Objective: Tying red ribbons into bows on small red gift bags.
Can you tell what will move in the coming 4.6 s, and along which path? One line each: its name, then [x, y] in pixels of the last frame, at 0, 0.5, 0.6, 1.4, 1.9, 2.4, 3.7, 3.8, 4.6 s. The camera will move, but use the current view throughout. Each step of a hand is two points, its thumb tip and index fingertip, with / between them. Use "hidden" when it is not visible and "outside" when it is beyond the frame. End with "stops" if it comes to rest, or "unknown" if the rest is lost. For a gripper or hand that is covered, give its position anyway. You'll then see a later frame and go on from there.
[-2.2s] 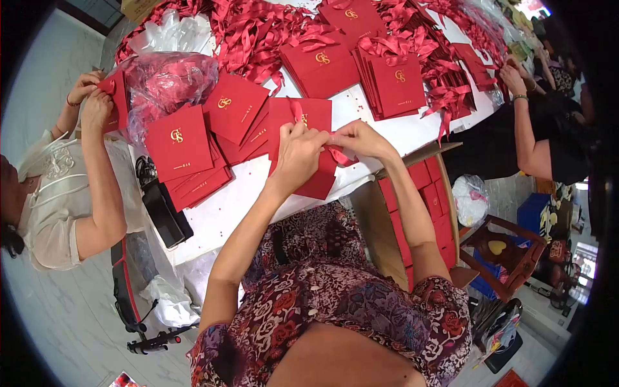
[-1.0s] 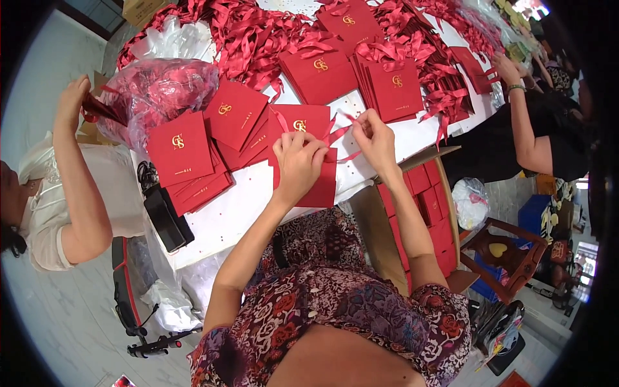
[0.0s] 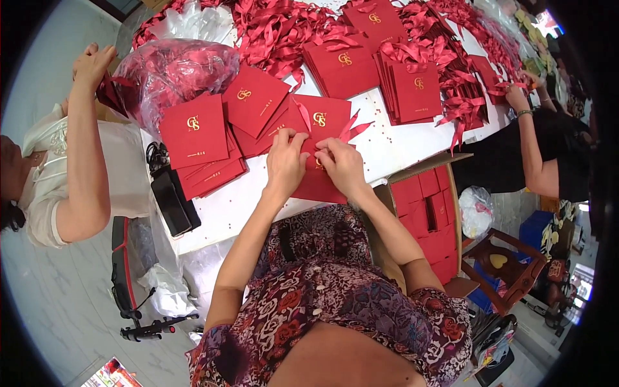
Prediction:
red gift bag with gold logo: [317, 176] [315, 177] [314, 177] [326, 175] [325, 175] [334, 175] [333, 182] [333, 182] [338, 180]
red satin ribbon: [355, 131] [353, 130] [354, 130] [343, 127] [341, 126] [337, 166] [338, 171] [338, 171] [343, 175]
left hand: [306, 155]/[305, 136] [303, 145]/[305, 140] [303, 145]/[306, 142] [307, 145]/[312, 144] [309, 145]/[314, 143] [321, 147]/[317, 143] [331, 139]/[319, 134] [331, 139]/[319, 133] [330, 144]/[329, 143]
right hand: [320, 152]/[323, 149] [315, 151]/[321, 150] [315, 150]/[321, 149] [320, 153]/[327, 151] [322, 148]/[326, 147] [332, 143]/[335, 142] [353, 133]/[363, 137] stops

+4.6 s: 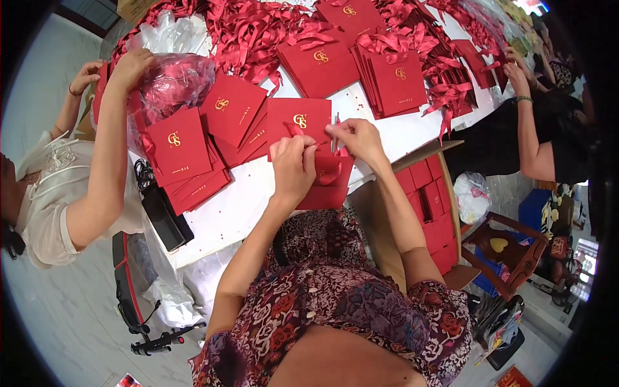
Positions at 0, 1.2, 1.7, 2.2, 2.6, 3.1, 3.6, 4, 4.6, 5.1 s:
red gift bag with gold logo: [324, 181] [332, 166] [321, 101] [323, 67] [330, 69] stops
red gift bag with gold logo: [299, 121] [299, 121] [299, 121] [305, 139] [306, 158] [307, 162] [311, 169] [314, 176] [315, 177] [314, 184]
red satin ribbon: [329, 175] [341, 138] [321, 69] [329, 45] stops
red satin ribbon: hidden hidden hidden hidden [274, 77] [278, 78] [349, 175] [329, 147] [316, 149] [316, 151]
left hand: [313, 146]/[311, 145] [325, 159]/[316, 135] [301, 101]/[288, 84] [313, 140]/[297, 105] [319, 157]/[295, 129] [316, 159]/[295, 132] [308, 156]/[298, 140] [312, 159]/[309, 143] [314, 154]/[315, 144] [316, 157]/[315, 150]
right hand: [333, 127]/[342, 134] [348, 98]/[348, 102] [340, 96]/[360, 68] [332, 69]/[348, 40] [284, 95]/[279, 90] [303, 92]/[296, 85] [363, 149]/[362, 148] [324, 147]/[327, 145] stops

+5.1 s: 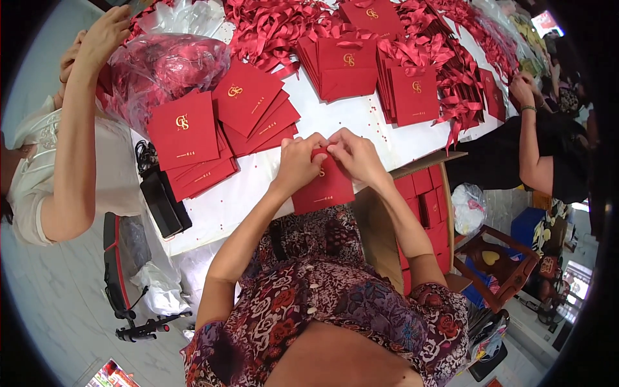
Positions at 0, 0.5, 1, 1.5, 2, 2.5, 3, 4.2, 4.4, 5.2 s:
red gift bag with gold logo: [322, 181] [316, 174] [321, 170] [320, 160] [322, 164] [329, 167] [332, 174] [335, 174] [333, 174] [331, 178]
red satin ribbon: [325, 148] [353, 182] [345, 159] [347, 156] [339, 121] [358, 132] [358, 141] [349, 162] [350, 167] [339, 159]
left hand: [325, 154]/[324, 147] [338, 155]/[334, 151] [329, 140]/[322, 136] [338, 179]/[335, 178] [317, 146]/[314, 143] [315, 147]/[313, 132] [313, 144]/[314, 141] [326, 150]/[324, 144] [329, 150]/[329, 146] [328, 128]/[322, 124]
right hand: [332, 144]/[338, 146] [336, 136]/[338, 141] [349, 172]/[358, 169] [352, 131]/[355, 139] [322, 159]/[322, 150] [330, 143]/[335, 143] [324, 150]/[330, 152] [333, 140]/[332, 141] [326, 142]/[325, 148] [340, 122]/[345, 123]

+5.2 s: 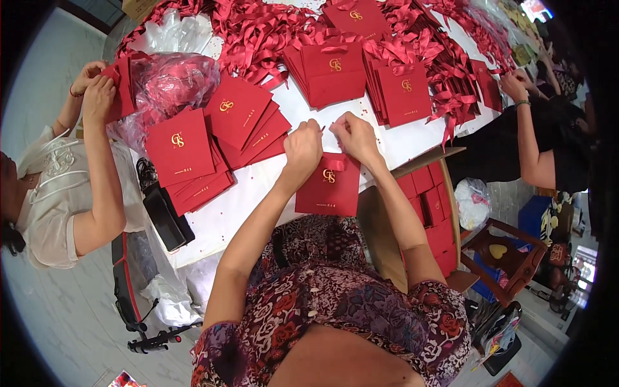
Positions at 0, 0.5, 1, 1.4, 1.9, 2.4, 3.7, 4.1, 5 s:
red gift bag with gold logo: [328, 184] [333, 163] [320, 161] [302, 183] [317, 186] [321, 179] [312, 180] [318, 172] [315, 176]
red satin ribbon: [335, 164] [341, 148] [344, 137] [311, 133] [315, 141] [313, 131] [318, 131] [317, 119] [318, 120]
red satin ribbon: hidden hidden hidden hidden [271, 79] [317, 92] [345, 137] [343, 147] [321, 144]
left hand: [321, 134]/[315, 131] [314, 142]/[309, 128] [317, 175]/[312, 156] [312, 210]/[315, 180] [332, 184]/[324, 153] [331, 167]/[323, 148] [312, 162]/[310, 152] [310, 150]/[314, 140] [314, 152]/[311, 144]
right hand: [333, 127]/[339, 128] [356, 113]/[352, 114] [353, 99]/[347, 101] [313, 83]/[312, 80] [281, 89]/[279, 81] [328, 103]/[329, 104] [347, 134]/[347, 128] [330, 143]/[333, 140] [325, 148]/[329, 142]

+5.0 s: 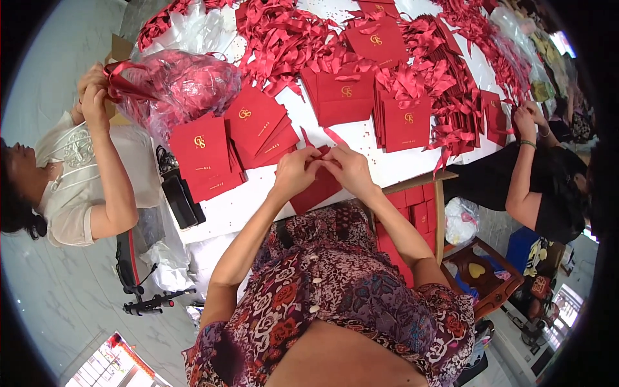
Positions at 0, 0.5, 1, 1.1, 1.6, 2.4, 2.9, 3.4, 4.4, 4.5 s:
red satin ribbon: [324, 135] [323, 137] [316, 137] [316, 137] [315, 145] [315, 147] [316, 145] [317, 143] stops
red satin ribbon: [324, 157] [335, 175] [332, 178] [333, 177] [338, 155] [323, 157] [323, 165] [315, 167] [320, 162] [320, 162]
left hand: [316, 163]/[316, 155] [321, 169]/[319, 164] [320, 166]/[323, 162] [319, 164]/[322, 159] [318, 169]/[313, 163] [324, 157]/[326, 171] [321, 179]/[321, 186] [301, 176]/[300, 159] [302, 162]/[306, 159] [302, 161]/[307, 159]
right hand: [327, 162]/[331, 157] [330, 158]/[327, 154] [327, 161]/[323, 158] [324, 159]/[321, 155] [347, 139]/[353, 138] [325, 175]/[327, 170] [316, 171]/[315, 172] [313, 173]/[314, 167] [324, 169]/[326, 164] [324, 169]/[325, 165]

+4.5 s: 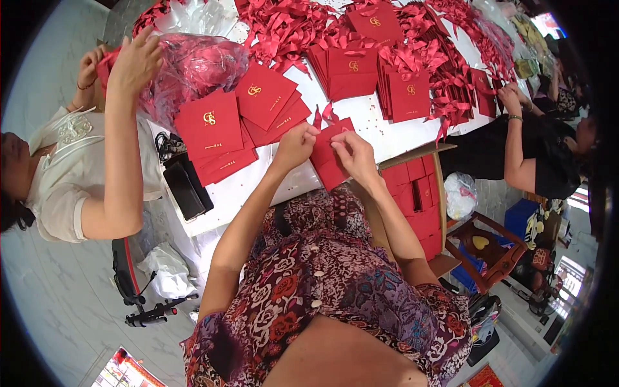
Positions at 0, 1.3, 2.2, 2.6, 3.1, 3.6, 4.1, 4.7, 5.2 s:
red gift bag with gold logo: [334, 155] [341, 145] [332, 161] [333, 164] [336, 164] [338, 148] [352, 145] [360, 72] [351, 75]
red satin ribbon: [325, 115] [337, 113] [335, 114] [335, 120] [336, 118] [341, 111] [365, 97] [361, 47] [351, 54]
red satin ribbon: [329, 138] [329, 139] [345, 165] [335, 155] [335, 155] [341, 143] [356, 119] [361, 51] [351, 57]
left hand: [312, 138]/[316, 136] [328, 142]/[328, 137] [331, 144]/[329, 140] [318, 131]/[313, 130] [326, 125]/[323, 121] [333, 126]/[328, 113] [346, 150]/[341, 136] [359, 79]/[351, 68] [336, 98]/[311, 86]
right hand: [336, 143]/[337, 139] [333, 138]/[338, 134] [330, 131]/[327, 134] [354, 110]/[355, 111] [344, 121]/[350, 122] [351, 113]/[349, 112] [367, 77]/[365, 75] [375, 75]/[385, 67] [369, 75]/[384, 65]

